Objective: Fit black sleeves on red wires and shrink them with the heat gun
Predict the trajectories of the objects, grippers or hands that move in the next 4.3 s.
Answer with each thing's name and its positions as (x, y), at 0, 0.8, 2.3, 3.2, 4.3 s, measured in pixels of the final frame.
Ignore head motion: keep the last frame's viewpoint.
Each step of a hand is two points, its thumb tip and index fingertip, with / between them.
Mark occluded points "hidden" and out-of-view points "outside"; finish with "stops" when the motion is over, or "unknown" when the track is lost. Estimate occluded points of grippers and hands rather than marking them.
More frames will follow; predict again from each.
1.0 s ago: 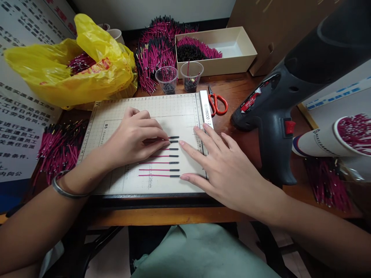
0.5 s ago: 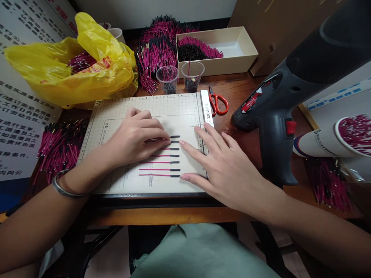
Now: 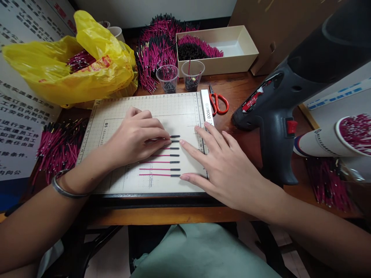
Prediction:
left hand: (170, 140)/(169, 141) (170, 143)/(167, 145) (171, 135)/(168, 138) (169, 138)/(166, 141) (165, 125)/(161, 132)
right hand: (180, 173)/(180, 142) (179, 177)/(181, 140) (175, 172)/(181, 137) (176, 174)/(182, 136) (272, 135)/(295, 107)

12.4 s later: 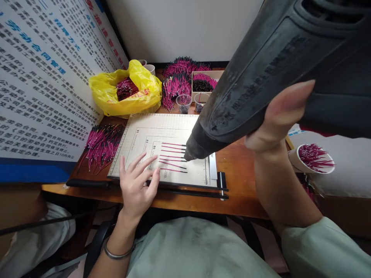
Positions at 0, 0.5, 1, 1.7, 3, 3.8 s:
black heat gun: (284, 66) (274, 64) (277, 61) (273, 61) (281, 61) (278, 61)
left hand: (156, 168)/(158, 180) (144, 157)/(134, 178) (147, 158)/(136, 178) (151, 158)/(145, 175) (166, 155)/(167, 140) (171, 154)/(169, 141)
right hand: (284, 94)/(234, 68) (241, 95)/(242, 66) (269, 87)/(249, 52) (281, 94)/(250, 40) (262, 99)/(240, 55) (239, 94)/(240, 61)

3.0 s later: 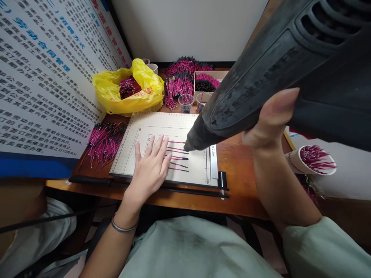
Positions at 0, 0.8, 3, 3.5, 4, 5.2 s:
black heat gun: (284, 62) (281, 61) (287, 61) (283, 61) (284, 63) (326, 43)
left hand: (167, 154)/(168, 139) (172, 153)/(170, 140) (170, 150)/(170, 136) (170, 153)/(170, 139) (165, 152)/(164, 136) (184, 182)/(180, 194)
right hand: (264, 99)/(243, 56) (242, 94)/(243, 62) (254, 86)/(247, 66) (272, 67)/(248, 72) (264, 83)/(243, 71) (299, 57)/(278, 56)

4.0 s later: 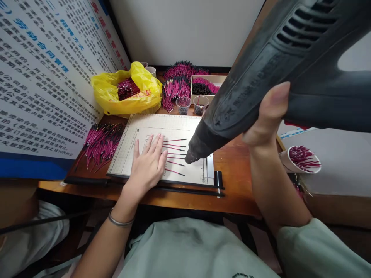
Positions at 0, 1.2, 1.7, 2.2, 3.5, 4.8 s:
black heat gun: (272, 69) (303, 53) (289, 58) (283, 95) (268, 120) (268, 120)
left hand: (164, 151)/(163, 136) (183, 179)/(178, 192) (257, 166)/(268, 156) (254, 165)/(254, 158) (175, 148)/(174, 150) (175, 149)/(175, 150)
right hand: (255, 86)/(237, 75) (284, 64)/(266, 63) (332, 98)/(290, 92) (269, 117)/(271, 109) (181, 165)/(188, 156) (182, 161)/(185, 138)

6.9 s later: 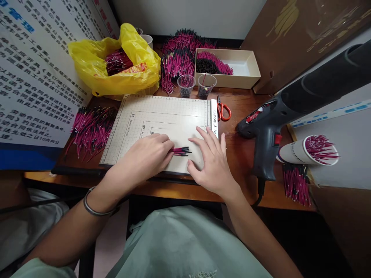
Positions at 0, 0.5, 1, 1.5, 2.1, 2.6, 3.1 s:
bunch of red wires with black sleeves: (177, 151) (178, 151) (170, 144) (86, 58) hidden hidden hidden
left hand: (171, 151)/(170, 152) (166, 150)/(164, 154) (161, 146)/(161, 149) (98, 58)/(94, 64) (104, 47)/(111, 54) (97, 60)/(95, 60) unknown
right hand: (191, 159)/(186, 141) (189, 159)/(187, 140) (181, 159)/(191, 136) (182, 157)/(193, 135) stops

